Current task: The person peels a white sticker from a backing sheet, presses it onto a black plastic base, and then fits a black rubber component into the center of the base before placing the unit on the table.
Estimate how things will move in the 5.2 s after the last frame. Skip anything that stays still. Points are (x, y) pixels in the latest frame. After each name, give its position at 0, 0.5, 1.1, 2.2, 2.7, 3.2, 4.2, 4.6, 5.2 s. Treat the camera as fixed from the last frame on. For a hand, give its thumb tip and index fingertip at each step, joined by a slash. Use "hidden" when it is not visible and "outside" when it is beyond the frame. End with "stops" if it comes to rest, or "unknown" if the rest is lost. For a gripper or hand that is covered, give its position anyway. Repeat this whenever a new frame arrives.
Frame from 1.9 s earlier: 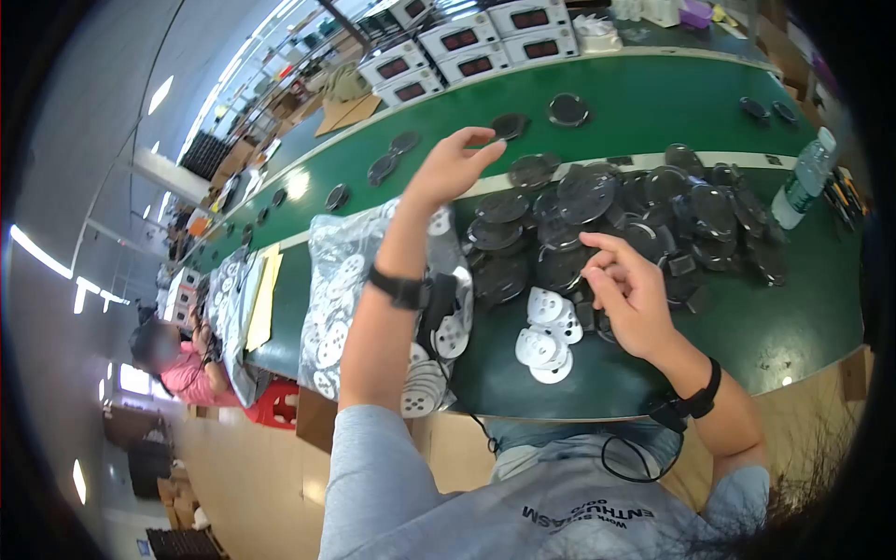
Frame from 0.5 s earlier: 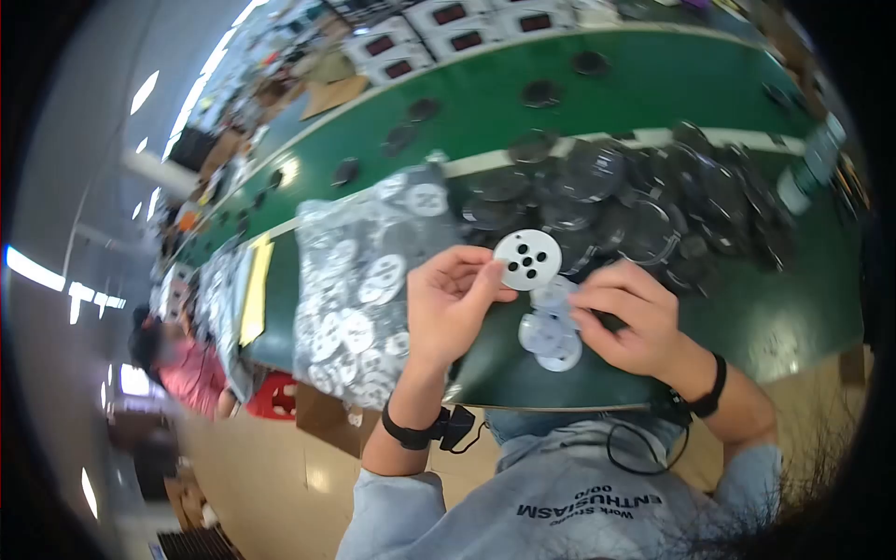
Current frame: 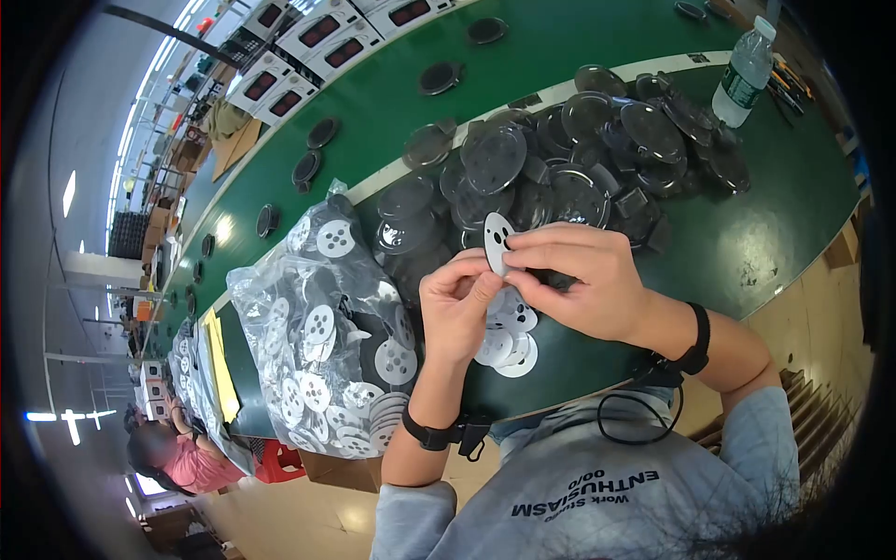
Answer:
black rubber pad: (497, 245) (495, 254) (495, 254) (504, 251) (448, 266) (487, 298) (498, 300) (511, 267) (507, 279)
white perforated backing paper: (498, 245) (496, 255) (496, 256) (504, 252) (505, 245) (504, 284) (476, 287) stops
left hand: (497, 277)/(499, 264) (505, 288)/(498, 277) (507, 288)/(498, 276) (511, 286)/(505, 273) (418, 271)/(416, 275) (456, 287)/(455, 288) (474, 289)/(464, 292) (444, 287)/(426, 281) (401, 201)/(394, 202)
right hand: (524, 274)/(518, 257) (523, 278)/(518, 267) (526, 281)/(518, 269) (532, 275)/(529, 267) (542, 252)/(549, 244) (525, 264)/(510, 277) (529, 321)/(516, 292) (542, 274)/(535, 257) (537, 277)/(539, 268)

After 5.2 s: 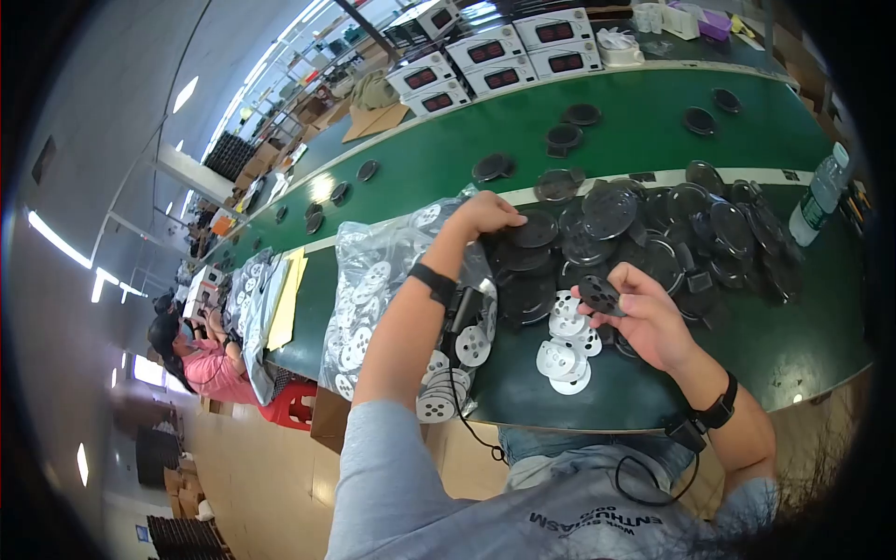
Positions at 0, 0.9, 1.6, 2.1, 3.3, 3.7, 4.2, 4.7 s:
black rubber pad: (601, 295) (609, 270) (601, 274) (599, 275) (592, 288) (593, 289) (594, 293) (591, 284)
smoky black plastic base: (532, 228) (582, 274) (593, 286) (590, 289) (587, 287) (590, 286) (593, 292) (591, 284)
left hand: (525, 222)/(516, 221) (559, 276)/(554, 275) (578, 310)/(571, 276) (580, 311)/(572, 275) (571, 306)/(565, 270) (577, 304)/(567, 275) (577, 292)/(566, 279) (567, 284)/(560, 278)
right hand: (621, 299)/(623, 296) (619, 305)/(616, 260) (612, 300)/(607, 267) (615, 296)/(607, 271) (596, 319)/(599, 278) (594, 322)/(598, 273) (610, 286)/(609, 270) (605, 293)/(610, 250)

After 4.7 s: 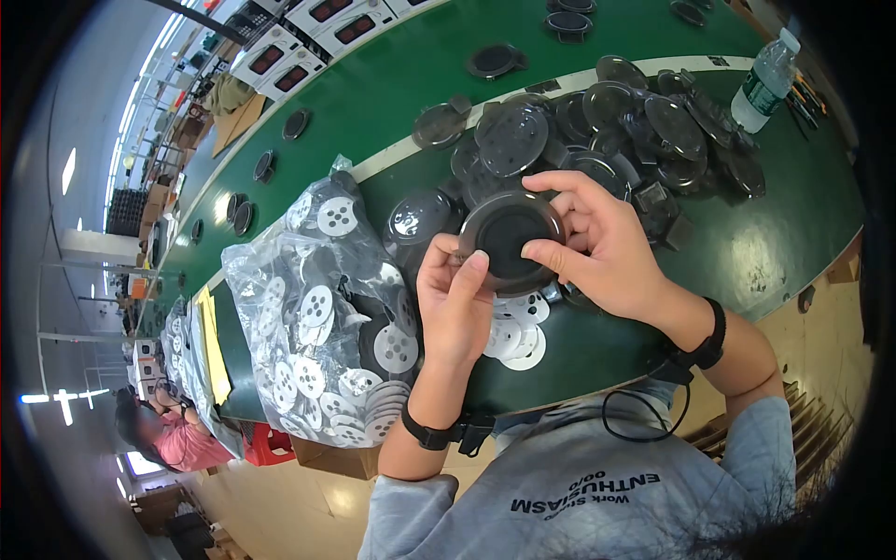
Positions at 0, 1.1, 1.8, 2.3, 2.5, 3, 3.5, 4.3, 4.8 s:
black rubber pad: (512, 244) (521, 242) (521, 239) (537, 258) (539, 255) (529, 250) (527, 244) (522, 247) (518, 245)
smoky black plastic base: (512, 244) (517, 243) (517, 240) (534, 258) (536, 254) (526, 250) (523, 243) (519, 239) (515, 238)
left hand: (479, 252)/(468, 246) (528, 286)/(507, 294) (532, 283)/(511, 296) (540, 290)/(515, 308) (541, 288)/(511, 310) (534, 282)/(510, 303) (527, 279)/(489, 295) (504, 264)/(481, 264) (495, 261)/(476, 260)
right hand: (534, 252)/(527, 191) (537, 267)/(534, 212) (532, 268)/(529, 207) (546, 278)/(558, 217) (548, 282)/(555, 211) (545, 272)/(543, 210) (542, 243)/(552, 199) (542, 243)/(545, 244) (545, 241)/(546, 244)

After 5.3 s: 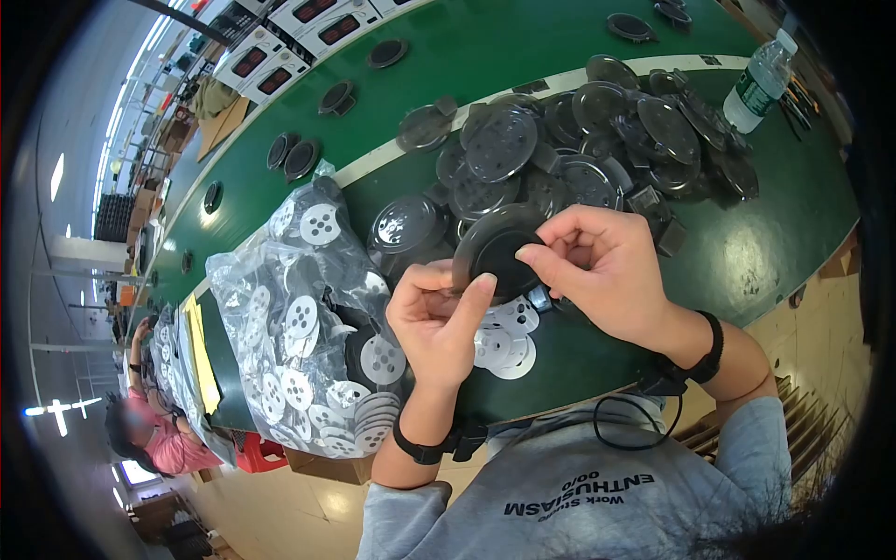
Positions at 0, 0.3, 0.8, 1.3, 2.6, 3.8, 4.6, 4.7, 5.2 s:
black rubber pad: (504, 259) (506, 258) (508, 264) (441, 190) (494, 58) stops
smoky black plastic base: (501, 253) (503, 257) (508, 263) (441, 190) (495, 59) stops
black rubber pad: hidden hidden hidden hidden (375, 370) (515, 247) stops
white perforated backing paper: (382, 360) (382, 360) (382, 360) (382, 360) (378, 367) (517, 245) stops
left hand: (484, 282)/(460, 280) (488, 282)/(459, 283) (502, 272)/(471, 262) (409, 166)/(389, 189) (378, 375)/(363, 360) (508, 295)/(498, 268) (509, 290)/(502, 274) (509, 291)/(503, 275) (517, 290)/(511, 274)
right hand: (529, 254)/(536, 253) (528, 256)/(547, 249) (531, 263)/(526, 222) (535, 250)/(520, 210) (516, 299)/(502, 279) (532, 277)/(530, 261) (535, 276)/(532, 265) stops

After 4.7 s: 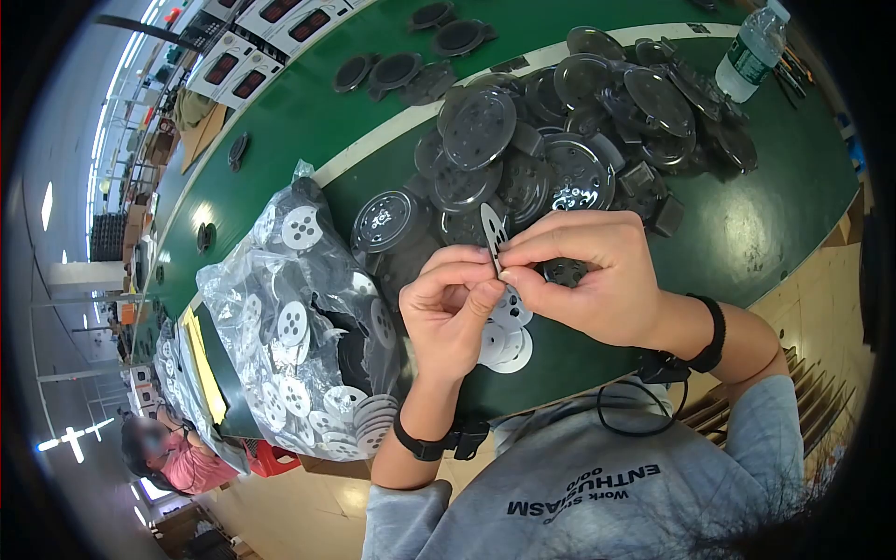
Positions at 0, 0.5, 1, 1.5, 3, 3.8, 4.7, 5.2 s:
black rubber pad: (491, 239) (499, 238) (492, 237) (494, 235) (441, 247) (511, 358) (564, 340) (562, 338)
white perforated backing paper: (494, 238) (500, 236) (493, 234) (493, 234) (506, 226) (520, 355) stops
smoky black plastic base: (427, 84) (427, 84) (427, 84) (427, 84) (427, 84) (427, 84) (521, 31) (508, 37)
left hand: (496, 288)/(488, 271) (505, 285)/(497, 269) (504, 288)/(493, 269) (507, 287)/(496, 269) (396, 263)/(401, 255) (479, 338)/(488, 318) (501, 62)/(491, 38) (480, 68)/(511, 33)
right hand: (521, 272)/(517, 260) (526, 265)/(523, 256) (524, 273)/(521, 264) (528, 272)/(532, 262) (545, 230)/(548, 234) (529, 365)/(520, 347) (589, 344)/(547, 336) (579, 338)/(536, 335)

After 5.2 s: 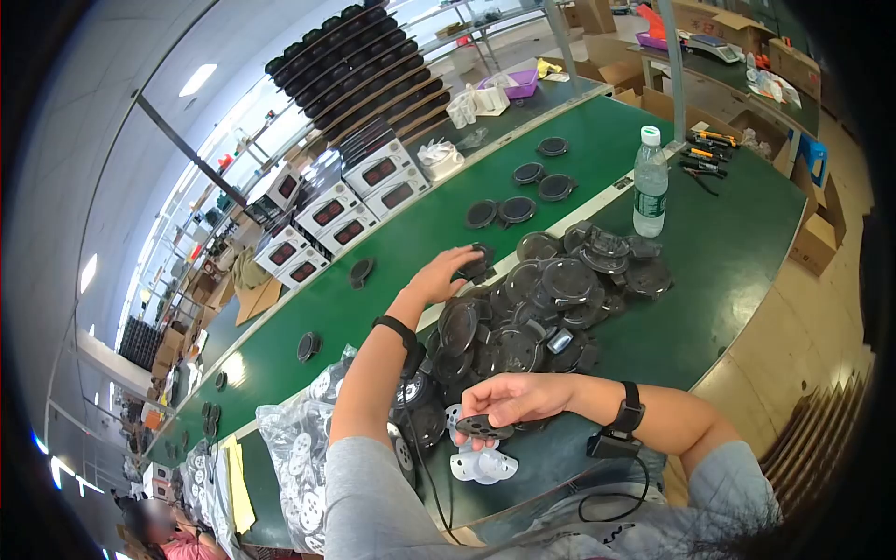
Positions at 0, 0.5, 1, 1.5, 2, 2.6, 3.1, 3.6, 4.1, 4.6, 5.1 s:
black rubber pad: (483, 426) (482, 393) (453, 403) (465, 377) (461, 385) (464, 388) (463, 389) (467, 390) (465, 393) (456, 400) (455, 397)
smoky black plastic base: (473, 263) (424, 237) (396, 414) (408, 400) (435, 398) (436, 399) (436, 400) (438, 400) (435, 398) (430, 396) (436, 392)
left hand: (463, 282)/(479, 254) (415, 249)/(408, 234) (413, 424)/(406, 414) (408, 401)/(423, 390) (462, 423)/(449, 410) (466, 428)/(449, 413) (467, 430)/(448, 413) (467, 431)/(450, 415) (472, 437)/(450, 410) (442, 407)/(437, 397) (443, 407)/(436, 403)
right hand: (488, 422)/(473, 427) (491, 375)/(470, 384) (470, 445)/(456, 396) (474, 394)/(467, 364) (466, 412)/(465, 379) (468, 412)/(464, 382) (467, 413)/(466, 383) (471, 419)/(464, 385) (467, 420)/(459, 385) (478, 397)/(454, 386) (472, 396)/(473, 378)

